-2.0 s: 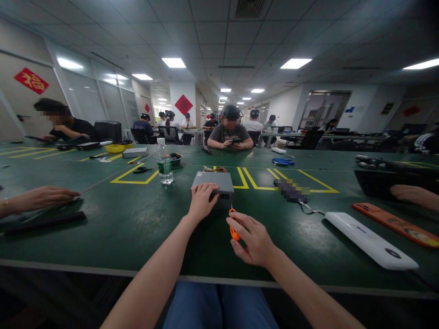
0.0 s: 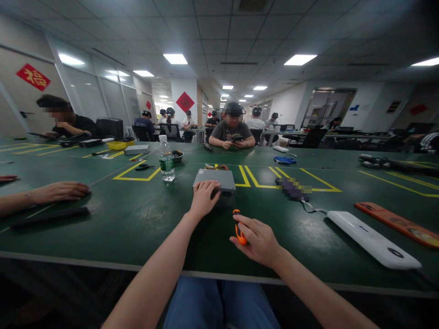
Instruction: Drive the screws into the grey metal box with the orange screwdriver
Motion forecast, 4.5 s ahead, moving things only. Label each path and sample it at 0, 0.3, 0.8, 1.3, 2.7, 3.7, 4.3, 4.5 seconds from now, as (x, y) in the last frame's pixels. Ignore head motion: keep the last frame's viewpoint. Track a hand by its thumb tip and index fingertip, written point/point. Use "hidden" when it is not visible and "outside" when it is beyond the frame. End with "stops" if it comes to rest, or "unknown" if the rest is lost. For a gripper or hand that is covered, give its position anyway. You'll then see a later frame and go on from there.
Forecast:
orange screwdriver: (238, 224) (237, 220) (238, 217) stops
right hand: (234, 239)/(236, 230) (234, 239)/(231, 226) (238, 235)/(233, 227) (244, 233)/(235, 228) (242, 229)/(237, 223) (238, 232)/(234, 222) (241, 229)/(235, 225) (243, 230)/(239, 223)

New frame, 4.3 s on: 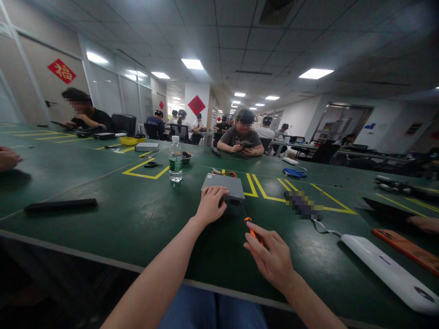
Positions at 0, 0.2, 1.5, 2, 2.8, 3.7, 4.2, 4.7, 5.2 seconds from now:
orange screwdriver: (250, 228) (251, 227) (258, 222) (259, 225) (253, 224) (252, 225) (250, 223) (241, 221) (230, 229)
right hand: (250, 243)/(245, 238) (252, 244)/(249, 236) (259, 235)/(257, 228) (254, 235)/(255, 231) (249, 235)/(251, 232) (251, 230)/(250, 231) (248, 234)/(247, 229) (240, 232)/(237, 230) (224, 247)/(217, 236)

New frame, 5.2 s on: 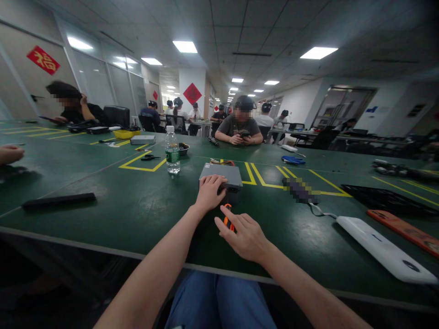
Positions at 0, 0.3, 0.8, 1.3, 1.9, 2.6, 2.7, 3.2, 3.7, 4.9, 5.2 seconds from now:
right hand: (223, 232)/(216, 222) (226, 237)/(221, 222) (223, 238)/(219, 223) (223, 239)/(219, 224) (224, 237)/(217, 223) (233, 229)/(230, 219) (232, 224)/(234, 217) (232, 225)/(229, 220) (228, 233)/(225, 224) (229, 223)/(232, 218) (232, 216)/(234, 215)

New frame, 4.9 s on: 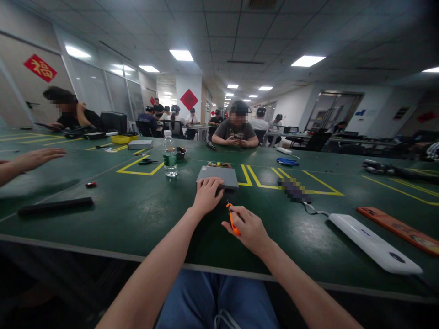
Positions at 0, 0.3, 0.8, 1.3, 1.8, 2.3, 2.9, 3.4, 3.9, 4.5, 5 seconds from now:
orange screwdriver: (231, 215) (232, 216) (245, 216) (243, 215) (241, 217) (238, 216) (243, 213) (244, 214) (241, 212) (238, 211) (236, 212)
right hand: (225, 223)/(228, 218) (228, 216)/(230, 215) (242, 215)/(245, 220) (240, 214)/(242, 218) (236, 228)/(235, 214) (234, 233)/(232, 223) (238, 226)/(235, 222) (238, 221)/(242, 218) (237, 230)/(235, 224) (236, 232)/(228, 221) (233, 229)/(230, 222)

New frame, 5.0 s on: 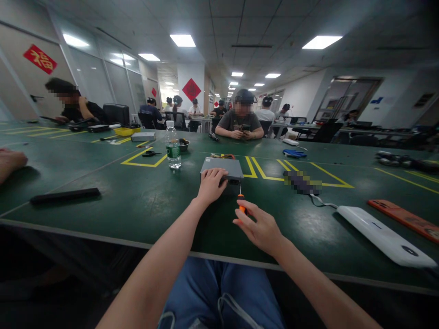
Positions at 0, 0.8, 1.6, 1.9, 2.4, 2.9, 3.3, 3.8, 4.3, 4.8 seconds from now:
orange screwdriver: (241, 202) (246, 206) (237, 207) (234, 207) (235, 205) (231, 202) (231, 205) stops
right hand: (238, 219)/(235, 213) (240, 214)/(243, 211) (233, 216)/(232, 214) (232, 216)/(230, 216) (227, 218)/(229, 207) (229, 222)/(224, 207) (228, 222)/(226, 213) (226, 225)/(226, 213) (225, 224)/(226, 215) (224, 228)/(226, 216)

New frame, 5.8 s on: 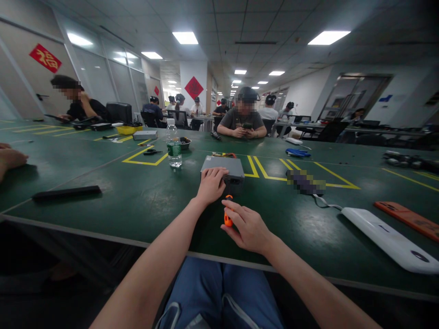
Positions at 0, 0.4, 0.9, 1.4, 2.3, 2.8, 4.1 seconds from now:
orange screwdriver: (229, 206) (228, 205) (228, 205) (228, 204) (227, 206) (227, 207) (246, 210)
right hand: (225, 226)/(223, 214) (226, 225)/(220, 212) (225, 226)/(220, 212) (227, 224)/(222, 211) (224, 229)/(220, 212) (223, 230)/(221, 213) (246, 221)/(240, 217)

